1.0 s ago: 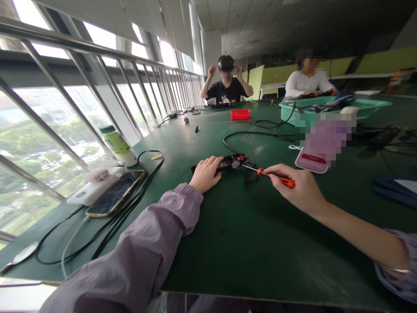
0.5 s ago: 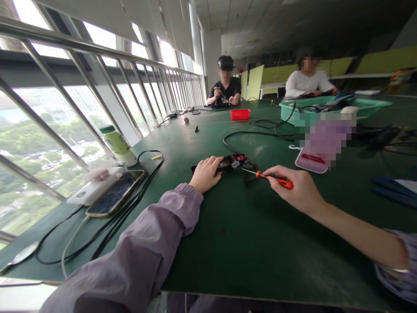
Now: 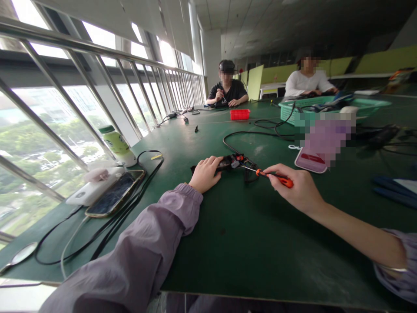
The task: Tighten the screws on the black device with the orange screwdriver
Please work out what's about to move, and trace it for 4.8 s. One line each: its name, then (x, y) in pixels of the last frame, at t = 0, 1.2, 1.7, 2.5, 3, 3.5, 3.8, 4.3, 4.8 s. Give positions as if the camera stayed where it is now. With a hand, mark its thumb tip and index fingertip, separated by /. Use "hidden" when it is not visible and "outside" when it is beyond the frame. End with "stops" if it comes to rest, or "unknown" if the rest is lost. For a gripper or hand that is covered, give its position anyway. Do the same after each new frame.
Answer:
right hand: (270, 177)/(264, 176) (273, 174)/(270, 164) (276, 169)/(270, 166) (271, 176)/(271, 165) (271, 175)/(270, 166) (270, 176)/(268, 170) (272, 175)/(271, 164) (271, 176)/(269, 167) (270, 176)/(267, 169)

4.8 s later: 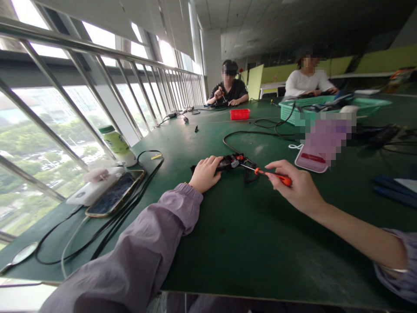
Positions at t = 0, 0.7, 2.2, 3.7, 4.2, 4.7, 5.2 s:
right hand: (270, 175)/(267, 169) (272, 175)/(272, 161) (269, 176)/(267, 172) stops

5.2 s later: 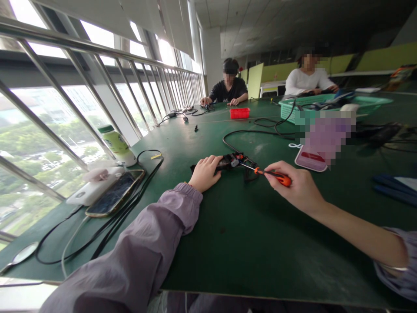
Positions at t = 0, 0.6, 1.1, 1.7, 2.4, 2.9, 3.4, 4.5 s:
orange screwdriver: (267, 174) (267, 171) (267, 172) (267, 171) (267, 169) (267, 175) (257, 179) (253, 185)
black corded device: (224, 162) (224, 162) (224, 163) (224, 163) (224, 162) (225, 163) (214, 164) (172, 150)
right hand: (267, 177)/(266, 173) (268, 176)/(267, 171) (268, 176)/(266, 173) (268, 176)/(266, 170) (270, 176)/(268, 165) (267, 181)/(264, 174) (260, 189)/(253, 180) (258, 197)/(249, 188)

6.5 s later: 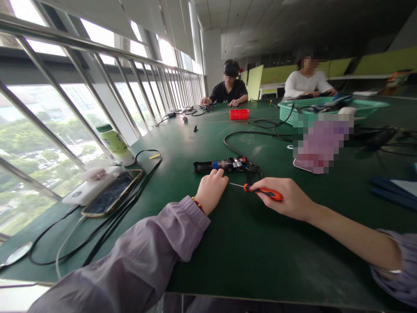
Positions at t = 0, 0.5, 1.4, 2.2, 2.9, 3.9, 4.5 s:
orange screwdriver: (256, 190) (258, 189) (264, 170) (259, 178) stops
left hand: (221, 183)/(223, 184) (229, 181)/(229, 182) (218, 172)/(221, 171) (227, 163)/(228, 164) (228, 165)/(229, 166) (229, 181)/(231, 182) (235, 168)/(234, 168)
right hand: (261, 194)/(251, 192) (263, 192)/(254, 190) (264, 175)/(259, 168) (257, 190)/(252, 181) stops

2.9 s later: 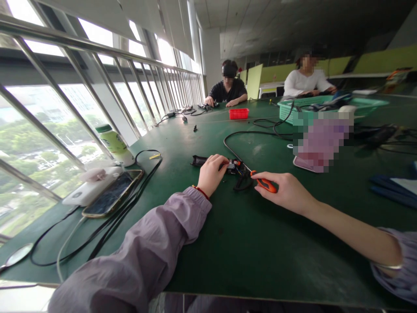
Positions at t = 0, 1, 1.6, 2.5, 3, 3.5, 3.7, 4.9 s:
orange screwdriver: (258, 177) (258, 178) (257, 177) (267, 174) (268, 175) (265, 175) (266, 174) (271, 172)
left hand: (228, 164)/(229, 165) (229, 180)/(231, 182) (235, 167)/(234, 167) (226, 173)/(222, 161) (227, 173)/(222, 161) (227, 174)/(222, 162) (228, 174)/(222, 162) (231, 177)/(226, 165)
right hand: (257, 189)/(252, 180) (258, 191)/(252, 182) (257, 190)/(251, 181) (270, 178)/(269, 175) (270, 179)/(270, 177) (267, 179)/(267, 177) (271, 176)/(268, 177) (277, 176)/(278, 165)

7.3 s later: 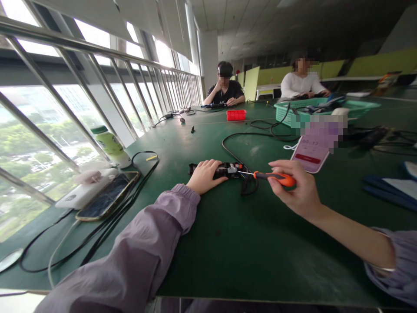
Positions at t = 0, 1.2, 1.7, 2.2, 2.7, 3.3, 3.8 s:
right hand: (271, 180)/(270, 169) (269, 182)/(268, 175) (269, 181)/(271, 167) (270, 181)/(271, 166) (270, 181)/(271, 166) (268, 182)/(266, 173) (267, 184)/(264, 178)

